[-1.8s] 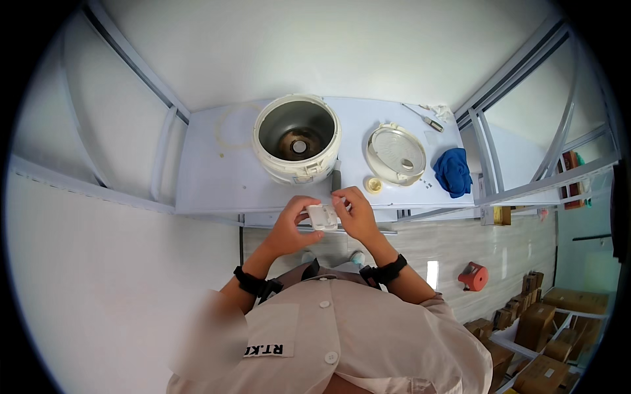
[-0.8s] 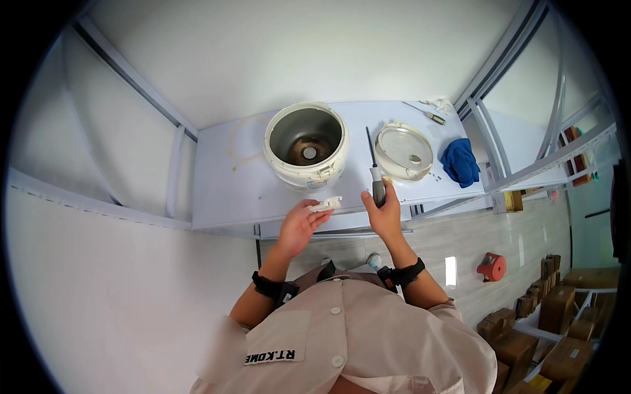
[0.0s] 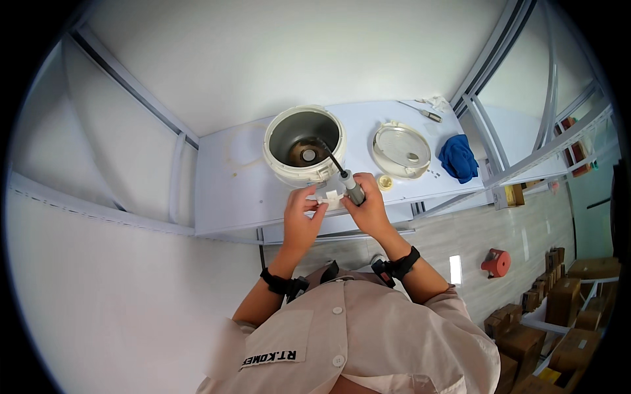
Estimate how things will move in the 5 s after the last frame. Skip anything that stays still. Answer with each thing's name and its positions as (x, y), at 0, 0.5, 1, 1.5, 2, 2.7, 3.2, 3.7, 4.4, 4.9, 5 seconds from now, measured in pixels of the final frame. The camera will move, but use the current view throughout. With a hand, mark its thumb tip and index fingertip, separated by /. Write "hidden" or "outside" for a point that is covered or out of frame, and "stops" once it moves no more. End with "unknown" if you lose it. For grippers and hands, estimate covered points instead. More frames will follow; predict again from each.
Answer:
white plastic latch piece: (330, 199) (324, 190) (323, 178) (323, 173) stops
large gray-handled screwdriver: (347, 178) (353, 164) (349, 158) (345, 157) (344, 156) (356, 158) (385, 178) (413, 180) (422, 184) (437, 184) (438, 183)
small screw: hidden hidden hidden hidden hidden hidden hidden hidden (379, 161) (388, 173) (387, 173)
left hand: (327, 205)/(319, 195) (325, 195)/(320, 191) (324, 186)/(320, 175) (324, 177)/(319, 159) (325, 180)/(319, 163) (325, 176)/(318, 159) (371, 198)/(369, 188) (364, 196)/(361, 189) (373, 161)/(377, 161) (382, 170)/(386, 170) (382, 170)/(385, 170)
right hand: (344, 192)/(351, 181) (339, 187)/(346, 177) (335, 180)/(342, 170) (335, 176)/(343, 165) (334, 176)/(342, 165) (347, 179)/(354, 170) (380, 197)/(386, 185) (408, 198)/(412, 189) (426, 199)/(425, 186) (444, 199)/(442, 182) (444, 198)/(442, 181)

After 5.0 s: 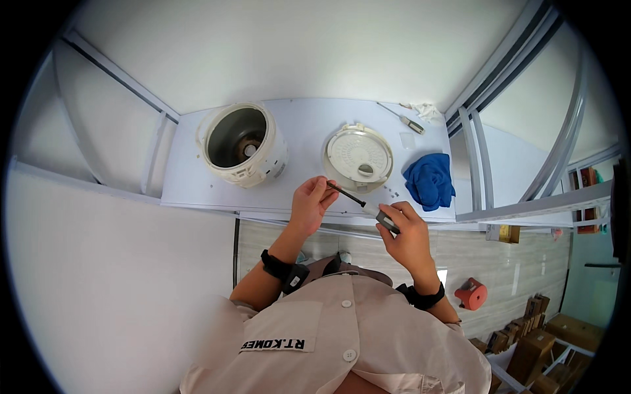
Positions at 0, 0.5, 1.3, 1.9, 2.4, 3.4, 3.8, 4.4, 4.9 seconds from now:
large gray-handled screwdriver: (370, 209) (329, 211) (272, 230) (263, 227) (264, 223) (258, 225) (267, 220) stops
small screw: (326, 182) (290, 186) (267, 188) (267, 183) (248, 183) (244, 183) (251, 179) stops
left hand: (320, 178)/(325, 179) (284, 182)/(290, 182) (261, 182)/(266, 183) (263, 179)/(267, 178) (263, 184)/(270, 184) (265, 184)/(271, 185) (265, 186)/(273, 185) (266, 184)/(275, 184) (268, 192)/(272, 194)
right hand: (379, 226)/(380, 207) (352, 238)/(351, 207) (281, 260)/(287, 245) (268, 257)/(277, 243) (280, 249)/(283, 237) (261, 259)/(276, 239) (273, 252)/(288, 239) (277, 248)/(286, 237) (273, 246)/(279, 237)

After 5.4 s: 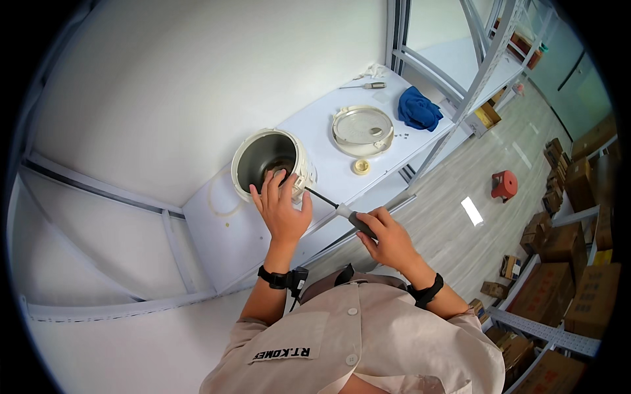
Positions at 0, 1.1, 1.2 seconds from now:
white plastic latch piece: (299, 184) (310, 190) (310, 192)
large gray-handled screwdriver: (343, 210) (354, 220) (356, 221)

